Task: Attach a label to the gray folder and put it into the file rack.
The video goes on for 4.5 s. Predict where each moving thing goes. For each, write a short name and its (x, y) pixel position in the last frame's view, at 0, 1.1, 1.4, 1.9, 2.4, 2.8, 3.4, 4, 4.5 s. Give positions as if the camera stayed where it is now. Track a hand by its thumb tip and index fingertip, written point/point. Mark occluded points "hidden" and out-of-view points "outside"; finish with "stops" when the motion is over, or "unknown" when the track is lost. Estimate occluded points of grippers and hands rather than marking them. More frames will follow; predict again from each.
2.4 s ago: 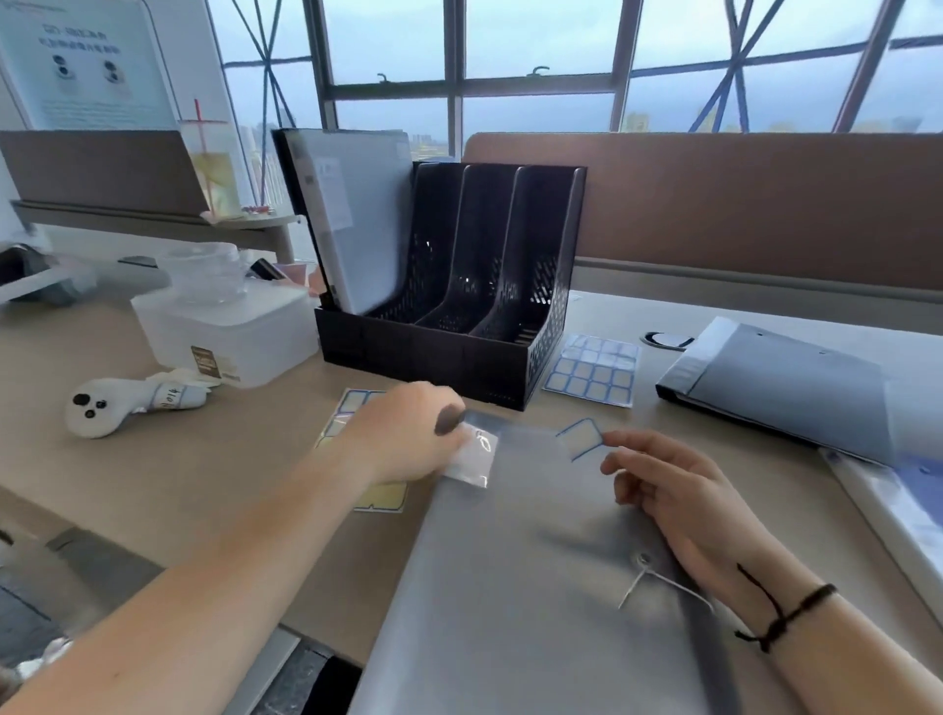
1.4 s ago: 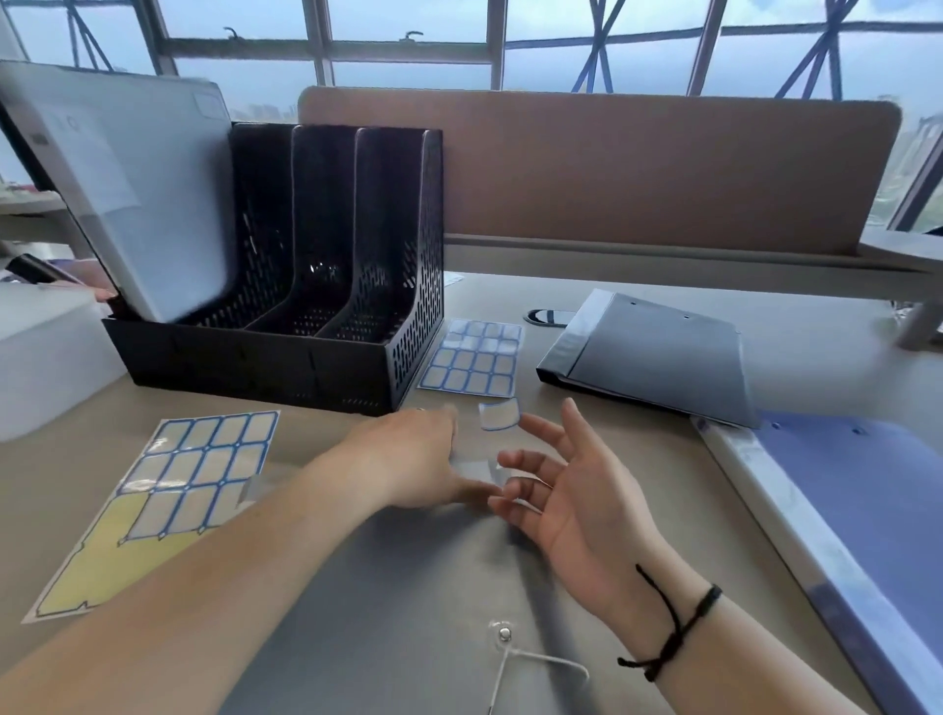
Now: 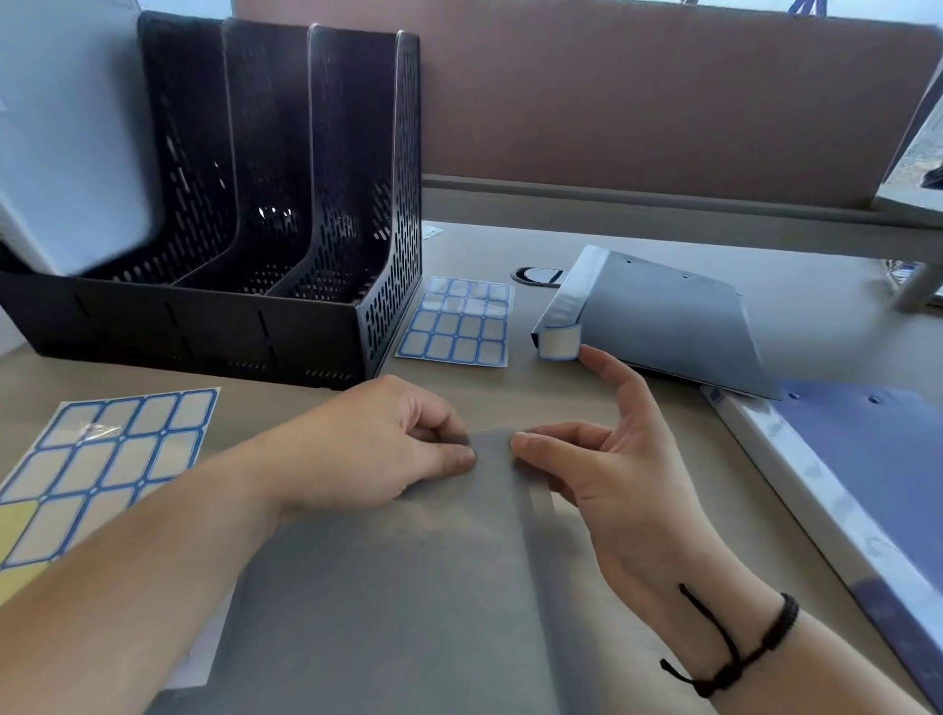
translucent gray folder: (390, 619) (362, 588) (363, 587) (362, 591) (363, 589) (362, 588) (363, 588) (379, 583) (372, 586)
blue-bordered white label: (558, 343) (427, 421) (421, 421) (423, 423) (418, 427) (429, 429) (438, 431) (443, 411) (443, 426)
left hand: (478, 458)/(468, 477) (394, 423)/(427, 435) (389, 420)/(421, 422) (393, 418)/(425, 417) (391, 414)/(423, 412) (391, 412)/(420, 413) (429, 444)/(428, 418) (507, 410)/(394, 431) (461, 461)/(454, 434)
right hand: (508, 443)/(568, 344) (482, 471)/(443, 432) (473, 477)/(437, 431) (472, 472)/(435, 427) (478, 469)/(436, 439) (478, 477)/(440, 446) (483, 466)/(480, 427) (480, 451)/(471, 426) (486, 454)/(480, 424)

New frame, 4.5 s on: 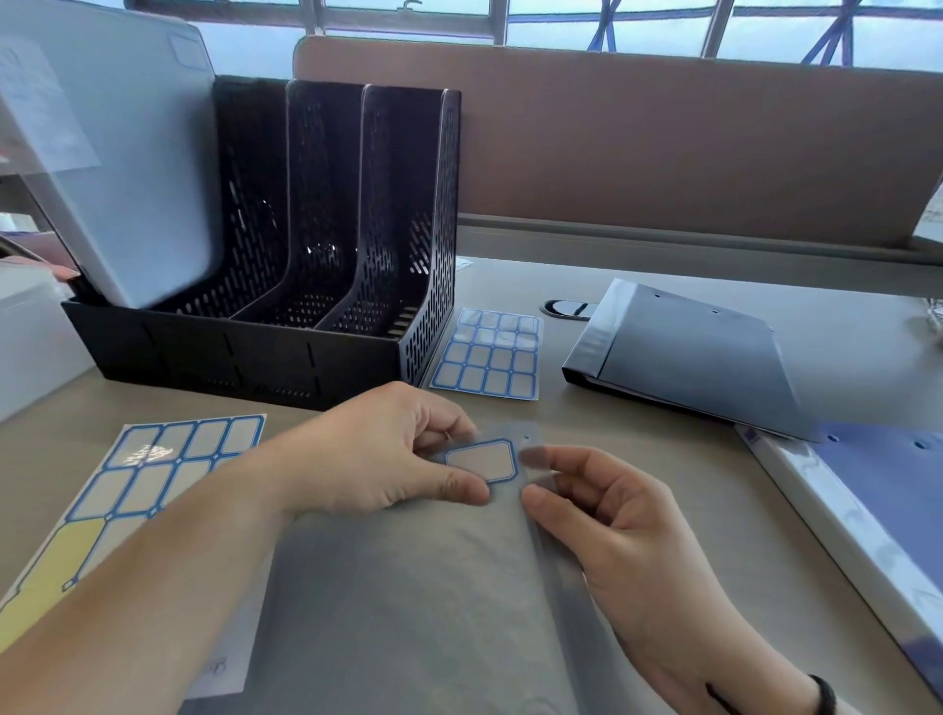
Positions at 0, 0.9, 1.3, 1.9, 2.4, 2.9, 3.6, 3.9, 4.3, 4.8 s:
translucent gray folder: (413, 619) (420, 619) (412, 617) (486, 586) (417, 507) (99, 208) hidden hidden hidden (198, 180)
blue-bordered white label: (482, 461) (490, 468) (479, 460) (551, 382) (505, 284) outside hidden hidden hidden (228, 51)
left hand: (500, 498)/(491, 469) (540, 441)/(436, 456) (504, 492)/(472, 482) (375, 450)/(291, 365) (202, 594)/(241, 556) outside unknown
right hand: (523, 491)/(517, 461) (525, 494)/(518, 464) (527, 490)/(521, 461) (625, 419)/(618, 393) (550, 306)/(554, 290) (287, 433)/(340, 329) unknown

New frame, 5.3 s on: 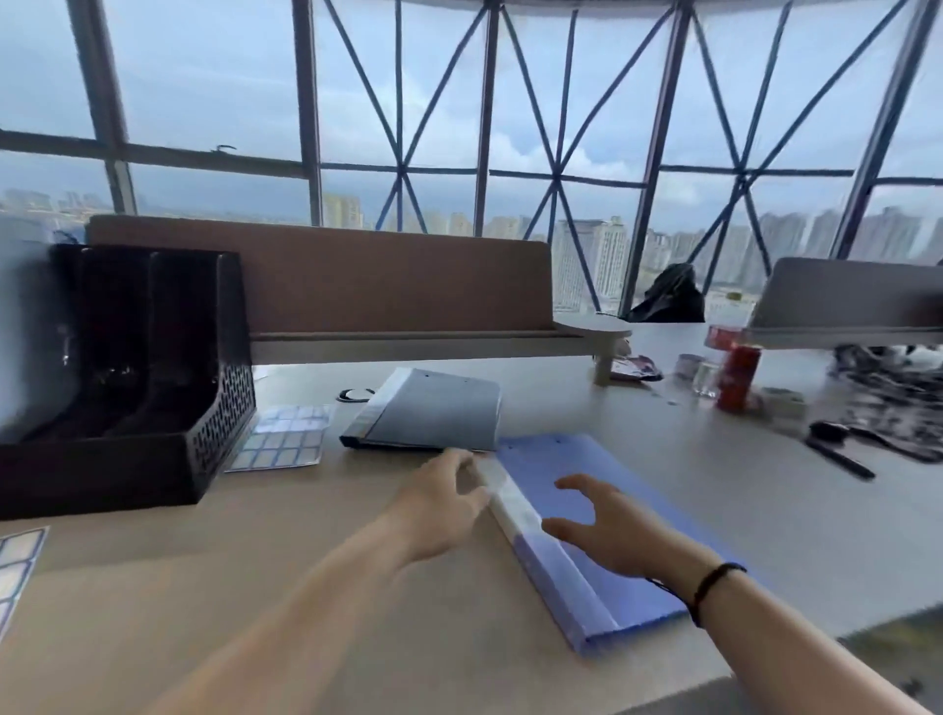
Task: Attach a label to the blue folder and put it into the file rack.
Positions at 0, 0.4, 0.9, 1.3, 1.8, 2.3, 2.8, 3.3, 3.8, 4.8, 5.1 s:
blue folder: (597, 531) (616, 550) (425, 627) (256, 672) (270, 668) stops
label sheet with exposed yellow backing: (15, 575) (15, 575) (15, 575) (15, 575) outside outside (300, 480) (312, 489) (300, 527) stops
blue-bordered white label: hidden hidden hidden hidden hidden hidden hidden (301, 489) (291, 511) (299, 514) (300, 516)
left hand: (488, 486)/(474, 452) (572, 561)/(556, 530) (341, 638)/(348, 616) (120, 698)/(131, 659) outside outside (264, 563)/(257, 458) (296, 501)/(308, 474) (289, 507)/(313, 495) (281, 477)/(310, 481) (287, 496)/(311, 495)
right hand: (543, 519)/(555, 475) (569, 589)/(571, 541) (426, 641)/(420, 575) (243, 713)/(255, 613) (142, 686)/(160, 601) (134, 646)/(149, 600) (296, 472)/(275, 471) (330, 480)/(328, 461) (287, 504)/(307, 474) (303, 497)/(301, 488) (304, 499)/(305, 498)

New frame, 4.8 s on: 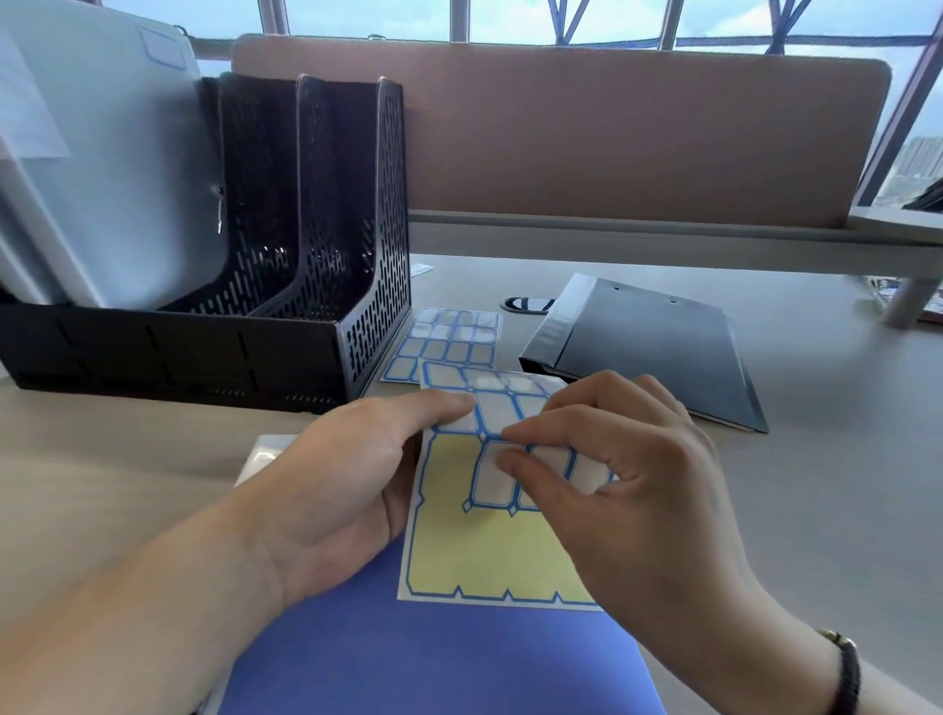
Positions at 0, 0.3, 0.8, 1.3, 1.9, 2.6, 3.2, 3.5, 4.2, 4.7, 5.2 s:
blue folder: (435, 641) (435, 641) (435, 641) (435, 641) (435, 641) (435, 641) (435, 641) (435, 641) (409, 680) (395, 691) (409, 637)
label sheet with exposed yellow backing: (494, 494) (493, 498) (489, 495) (492, 495) (471, 501) (448, 473) (262, 433) (53, 519) (60, 512) stops
blue-bordered white label: (494, 475) (497, 479) (488, 484) (488, 484) (464, 482) (452, 534) (482, 456) (385, 543) (550, 386) (536, 412) (525, 430)
left hand: (466, 409)/(505, 419) (482, 446)/(505, 441) (466, 420)/(479, 431) (472, 457)/(515, 436) (452, 426)/(467, 448) (433, 421)/(443, 427) (206, 395)/(205, 404) outside (400, 535)/(386, 461) (429, 598)/(396, 501) (466, 495)/(453, 472)
right hand: (505, 450)/(502, 435) (506, 453)/(509, 452) (491, 459)/(504, 435) (493, 462)/(506, 451) (477, 477)/(485, 476) (452, 507)/(476, 500) (516, 434)/(505, 445) (496, 476)/(433, 502) (615, 345)/(575, 388) (566, 395)/(557, 407) (547, 416)/(548, 427)

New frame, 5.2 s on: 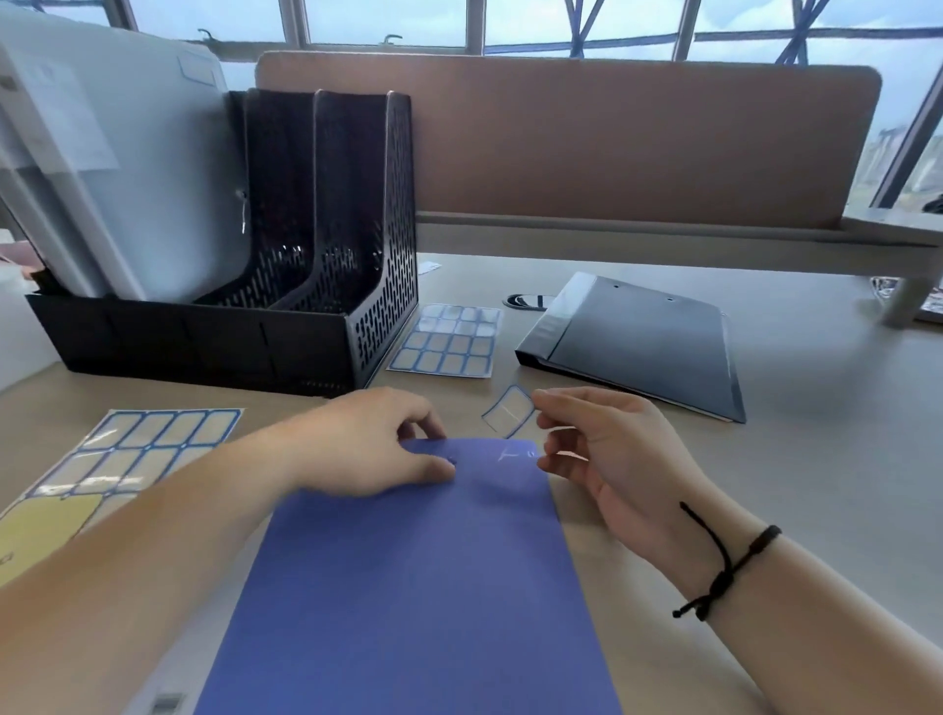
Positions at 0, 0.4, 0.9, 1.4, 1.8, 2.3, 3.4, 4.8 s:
blue folder: (405, 590) (372, 587) (381, 584) (381, 584) (381, 584) (381, 584) (386, 580) (395, 561)
blue-bordered white label: (510, 411) (504, 406) (483, 432) (479, 429) (478, 438) (481, 434) (489, 443) (490, 431)
left hand: (457, 468)/(447, 449) (416, 460)/(389, 459) (466, 408)/(459, 419) (458, 430)/(458, 424) (473, 451)/(470, 430) (467, 458)/(476, 421) (469, 469)/(470, 415) (473, 440)/(466, 439)
right hand: (530, 399)/(530, 409) (522, 412)/(522, 414) (511, 428)/(502, 444) (506, 425)/(509, 448) (511, 434)/(520, 422) (499, 423)/(514, 410) (505, 437)/(525, 403) (498, 396)/(500, 427)

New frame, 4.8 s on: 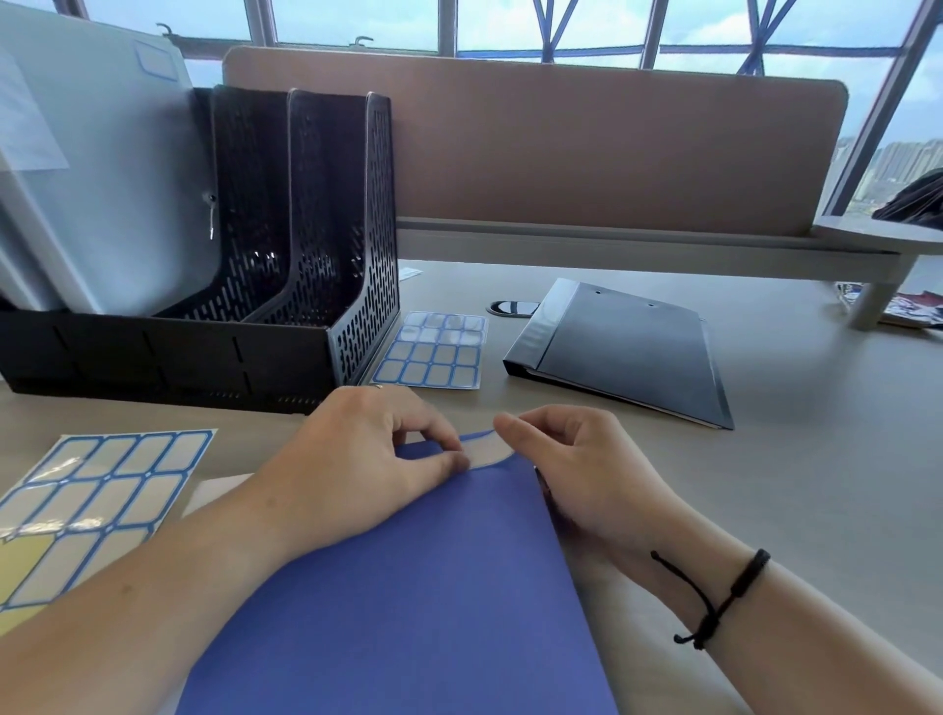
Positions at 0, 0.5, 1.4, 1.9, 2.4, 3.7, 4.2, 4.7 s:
blue folder: (390, 597) (397, 601) (396, 603) (406, 617) (405, 618) (400, 596) (430, 625) (491, 652)
blue-bordered white label: (486, 450) (505, 454) (500, 457) (518, 471) (519, 471) (472, 430) (490, 399) (567, 362)
left hand: (469, 460)/(462, 459) (484, 467)/(477, 446) (456, 443)/(456, 467) (456, 450)/(458, 478) (454, 448)/(457, 480) (409, 413)/(408, 452) (337, 474)/(315, 424) (297, 529)/(273, 570)
right hand: (493, 413)/(495, 445) (468, 451)/(494, 457) (488, 463)/(487, 456) (464, 502)/(493, 485) (463, 500)/(490, 488) (494, 482)/(468, 460) (531, 453)/(502, 471) (595, 415)/(562, 424)

